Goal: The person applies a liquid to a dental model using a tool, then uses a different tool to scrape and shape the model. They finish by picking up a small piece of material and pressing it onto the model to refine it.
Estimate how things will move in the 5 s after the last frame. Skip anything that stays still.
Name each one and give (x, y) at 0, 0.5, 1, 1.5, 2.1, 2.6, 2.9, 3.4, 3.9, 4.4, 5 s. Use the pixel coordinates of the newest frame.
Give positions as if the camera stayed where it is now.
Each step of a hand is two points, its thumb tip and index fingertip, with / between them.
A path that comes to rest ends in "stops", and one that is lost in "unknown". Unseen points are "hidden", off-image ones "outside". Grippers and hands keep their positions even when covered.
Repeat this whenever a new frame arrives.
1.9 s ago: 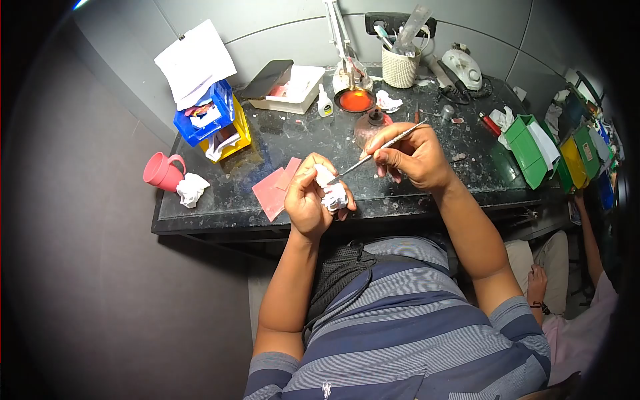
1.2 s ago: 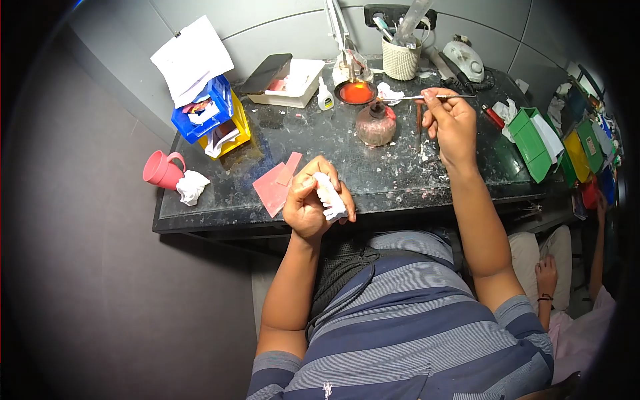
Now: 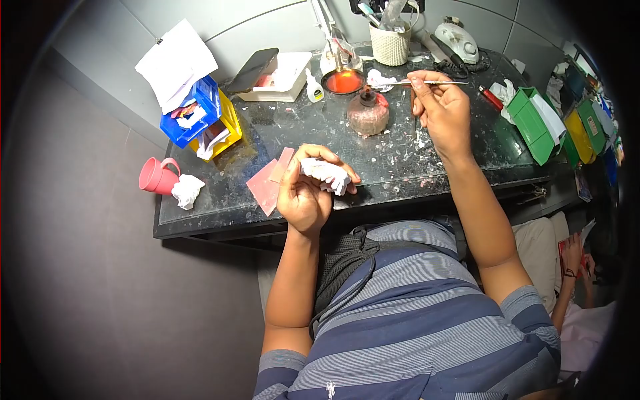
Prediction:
white plaster dental model: (326, 175) (334, 158) (332, 144) (329, 143) (330, 143) (332, 145) (332, 144) (332, 144) (333, 149) (336, 181) (338, 185)
metal wax carving tool: (418, 83) (421, 83) (421, 85) (416, 87) (424, 86) (398, 122) (396, 121) (396, 121) (417, 91) (398, 112) (384, 133)
left hand: (290, 160)/(329, 159) (299, 151)/(336, 141) (322, 154)/(315, 127) (333, 160)/(310, 126) (333, 160)/(310, 126) (334, 161)/(312, 127) (335, 161)/(314, 127) (335, 162)/(314, 128) (305, 157)/(321, 130) (298, 152)/(338, 157) (302, 152)/(341, 163)
right hand: (413, 79)/(409, 78) (414, 81)/(409, 78) (414, 84)/(409, 82) (410, 86)/(407, 85) (413, 84)/(409, 84) (393, 124)/(385, 123) (392, 124)/(383, 123) (391, 124)/(383, 123) (410, 90)/(407, 87) (406, 104)/(395, 109) (383, 134)/(374, 134)

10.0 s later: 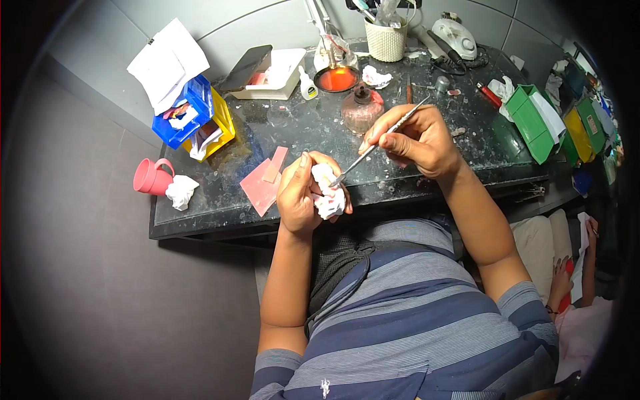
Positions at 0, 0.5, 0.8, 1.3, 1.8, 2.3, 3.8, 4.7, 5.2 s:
white plaster dental model: (328, 192) (318, 194) (319, 168) (326, 200) (325, 203) (326, 203) (317, 171) (335, 156) (336, 158)
metal wax carving tool: (380, 141) (415, 82) (415, 83) (388, 149) (377, 170) (379, 168) (411, 88) (402, 172) (401, 175)
left hand: (297, 153)/(337, 174) (287, 156)/(326, 178) (279, 147)/(319, 149) (305, 159)/(342, 184) (307, 162)/(344, 188) (307, 163)/(343, 189) (276, 147)/(315, 150) (343, 181)/(310, 148) (344, 181)/(312, 149)
right hand: (382, 136)/(372, 138) (411, 79)/(405, 79) (410, 80)/(403, 77) (400, 138)/(389, 139) (379, 168)/(373, 166) (380, 169)/(374, 164) (408, 87)/(401, 85) (406, 180)/(388, 168) (403, 182)/(386, 172)

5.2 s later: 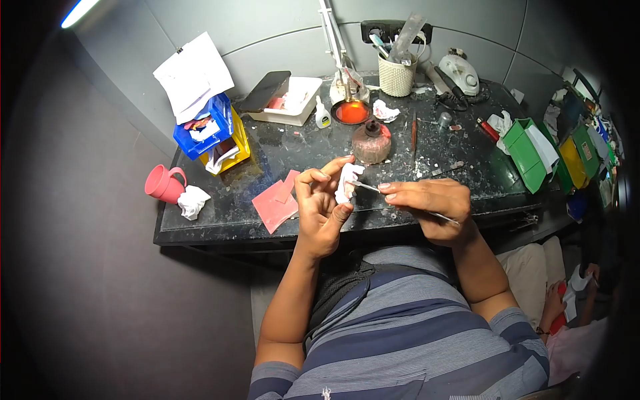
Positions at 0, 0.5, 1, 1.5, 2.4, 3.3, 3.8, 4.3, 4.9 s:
white plaster dental model: (348, 184) (349, 185) (349, 185) (335, 195) (327, 201) (332, 198) stops
metal wax carving tool: (404, 202) (404, 203) (405, 207) (416, 186) (384, 216) (384, 208) (393, 206) (387, 213) (391, 214)
left hand: (354, 205)/(327, 175) (353, 205)/(328, 178) (354, 206)/(329, 179) (301, 183)/(330, 179) (297, 183)/(325, 186) (303, 177)/(330, 184) (309, 175)/(335, 185) stops
right hand: (406, 208)/(392, 199) (404, 207)/(394, 201) (405, 213)/(395, 206) (409, 190)/(403, 183) (382, 215)/(372, 208) (384, 213)/(372, 204) (396, 212)/(383, 199) (384, 218)/(376, 208) (392, 217)/(380, 209)

